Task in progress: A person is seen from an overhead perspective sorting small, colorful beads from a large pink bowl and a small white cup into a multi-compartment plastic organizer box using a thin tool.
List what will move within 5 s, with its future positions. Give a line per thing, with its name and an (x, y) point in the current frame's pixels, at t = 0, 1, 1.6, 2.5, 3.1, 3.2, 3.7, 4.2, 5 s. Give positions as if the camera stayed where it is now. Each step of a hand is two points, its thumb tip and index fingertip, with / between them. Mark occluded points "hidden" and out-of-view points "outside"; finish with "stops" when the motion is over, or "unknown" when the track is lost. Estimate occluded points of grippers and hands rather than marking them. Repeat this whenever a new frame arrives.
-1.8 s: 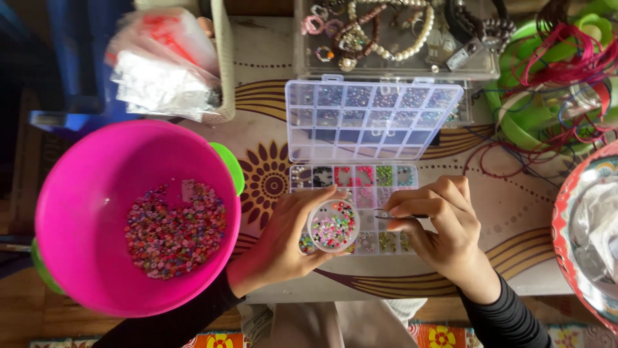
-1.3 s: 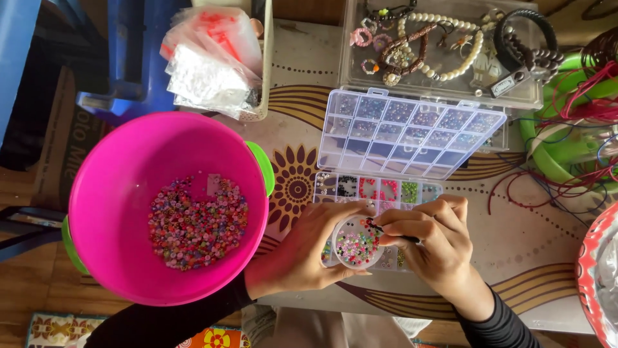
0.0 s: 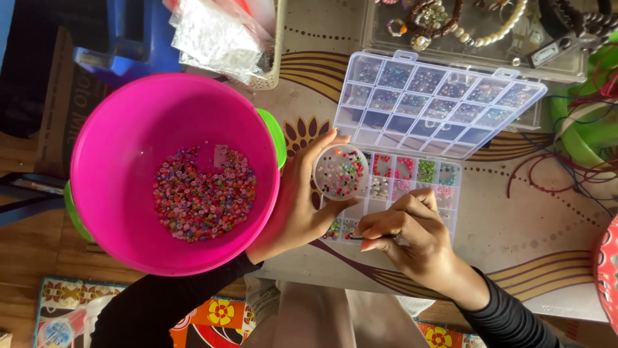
small round translucent bead cup: (341, 172) (350, 196) (339, 178) (351, 187) (365, 191) (371, 194) (389, 201) (388, 201) (385, 196)
thin black tweezers: (375, 237) (382, 186) (370, 236) (430, 200) (411, 241) (448, 235) (439, 207) (441, 207) (447, 191)
left hand: (360, 197)/(336, 129) (365, 225)/(353, 149) (355, 211)/(331, 136) (362, 216)/(347, 147) (377, 219)/(366, 151) (382, 222)/(374, 156) (396, 231)/(397, 163) (394, 231)/(396, 164) (390, 225)/(389, 159)
right hand: (355, 245)/(364, 232) (367, 190)/(381, 182) (348, 235)/(358, 226) (413, 198)/(428, 198) (396, 247)/(405, 237) (427, 236)/(440, 231) (416, 207)/(436, 204) (421, 208)/(440, 206) (426, 190)/(443, 189)

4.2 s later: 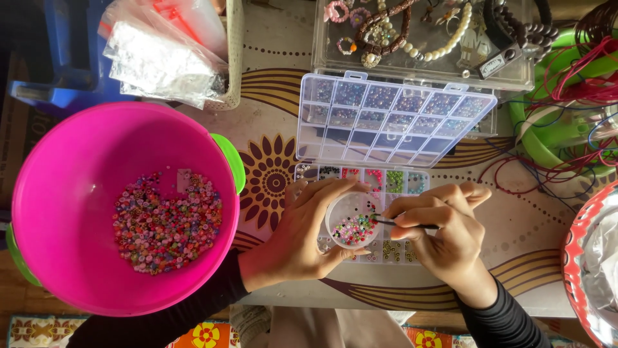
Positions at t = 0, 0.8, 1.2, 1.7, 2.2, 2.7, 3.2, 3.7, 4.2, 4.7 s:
small round translucent bead cup: (353, 220) (350, 215) (321, 190) (320, 193) (323, 194) (320, 189) (328, 199) stops
thin black tweezers: (404, 223) (407, 207) (388, 178) (365, 192) (372, 191) (383, 177) (369, 191) (376, 183) (368, 191) (370, 190)
left hand: (364, 249)/(356, 183) (360, 243)/(349, 179) (339, 218)/(307, 151) (340, 220)/(309, 154) (342, 220)/(312, 155) (340, 215)/(306, 151) (347, 226)/(320, 161) (346, 224)/(316, 159) (347, 225)/(318, 159) (348, 227)/(321, 161)
right hand: (385, 225)/(402, 222) (387, 207)/(403, 206) (369, 181)/(382, 174) (348, 199)/(359, 190) (353, 192)/(366, 188) (370, 178)/(385, 173) (352, 190)/(361, 188) (362, 181)/(372, 181) (351, 193)/(362, 187) (355, 191)/(363, 187)

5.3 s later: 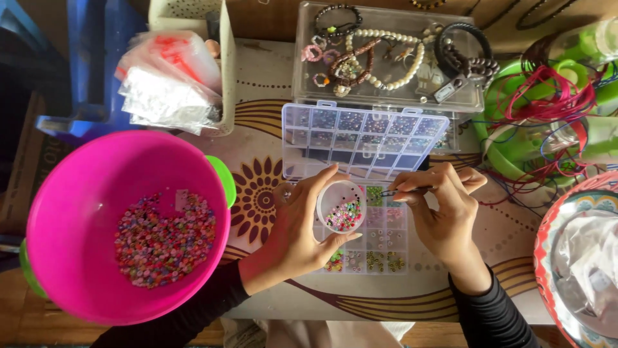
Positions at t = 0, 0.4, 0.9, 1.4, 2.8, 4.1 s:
small round translucent bead cup: (342, 207) (362, 216) (357, 212) (333, 197) (353, 224) (284, 209)
thin black tweezers: (406, 191) (421, 196) (424, 191) (391, 184) (394, 218) (329, 193)
left hand: (358, 232)/(337, 166) (371, 244)/(360, 178) (371, 240)/(352, 175) (350, 222)/(322, 160) (364, 252)/(351, 186) (303, 229)/(265, 172)
right hand: (389, 191)/(399, 187) (411, 194)/(417, 190) (411, 185)/(419, 187) (382, 181)/(383, 180) (378, 215)/(389, 214) (315, 197)/(320, 187)

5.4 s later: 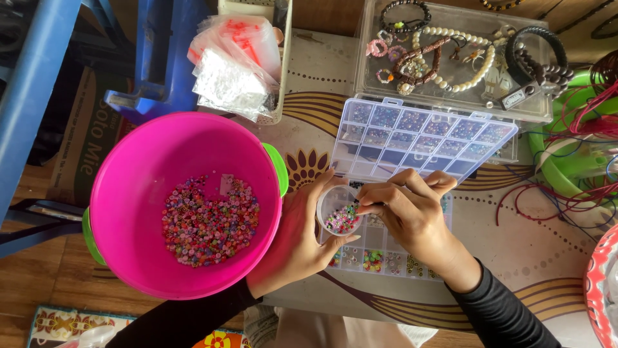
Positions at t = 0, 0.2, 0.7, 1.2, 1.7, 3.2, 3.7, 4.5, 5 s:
small round translucent bead cup: (341, 210) (340, 209) (336, 205) (341, 207) (341, 206) (351, 215) (359, 217) (374, 208) (366, 204)
thin black tweezers: (375, 204) (373, 203) (378, 195) (373, 200) (374, 199) (388, 209) (399, 215) (436, 210) (415, 220)
left hand: (356, 237)/(332, 172) (356, 236)/(332, 172) (354, 230)/(328, 167) (356, 232)/(330, 169) (356, 231)/(331, 170) (367, 240)/(346, 174) (374, 244)/(357, 175) (389, 232)/(370, 166) (378, 232)/(360, 164)
right hand: (359, 200)/(363, 202) (357, 201)/(362, 204) (366, 198)/(371, 192) (357, 197)/(362, 196) (358, 197)/(362, 197) (370, 211)/(378, 206) (380, 213)/(387, 208) (417, 205)/(428, 201) (397, 219)/(404, 215)

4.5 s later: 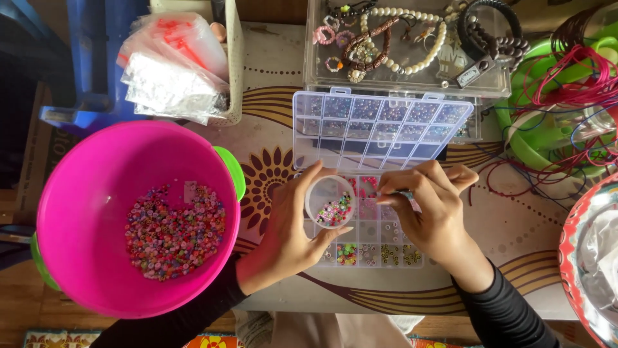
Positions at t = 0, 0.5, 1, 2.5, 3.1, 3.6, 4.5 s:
small round translucent bead cup: (330, 202) (322, 200) (329, 203) (346, 228) (326, 206) (334, 217) (322, 208)
thin black tweezers: (390, 197) (377, 209) (413, 205) (391, 232) (377, 215) (372, 212) (384, 191)
left hand: (349, 225)/(320, 160) (339, 226)/(309, 159) (342, 231)/(317, 164) (359, 254)/(344, 192) (340, 231)/(315, 172) (345, 242)/(329, 179) (338, 233)/(312, 170)
right hand: (371, 195)/(381, 189) (360, 210)/(366, 205) (401, 209)/(402, 202) (372, 233)/(384, 228) (358, 219)/(370, 212) (353, 213)/(361, 209) (369, 193)/(373, 188)

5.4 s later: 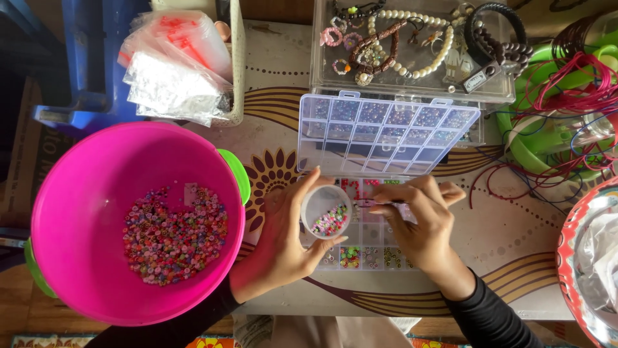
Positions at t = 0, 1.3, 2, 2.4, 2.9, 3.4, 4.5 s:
small round translucent bead cup: (326, 212) (375, 223) (377, 222) (376, 220) (377, 221) (375, 222) (345, 219)
thin black tweezers: (382, 202) (440, 190) (419, 220) (445, 202) (417, 220) (415, 221) (382, 219)
left hand: (343, 237)/(316, 172) (382, 252)/(375, 184) (385, 250)/(383, 191) (386, 249)/(379, 184) (385, 248)/(380, 188) (383, 250)/(379, 190) (354, 243)/(343, 184)
right hand: (367, 208)/(376, 199) (430, 186)/(440, 188) (398, 217)/(409, 214) (433, 194)/(441, 199) (400, 217)/(410, 216) (395, 220)/(407, 219) (364, 217)/(372, 214)

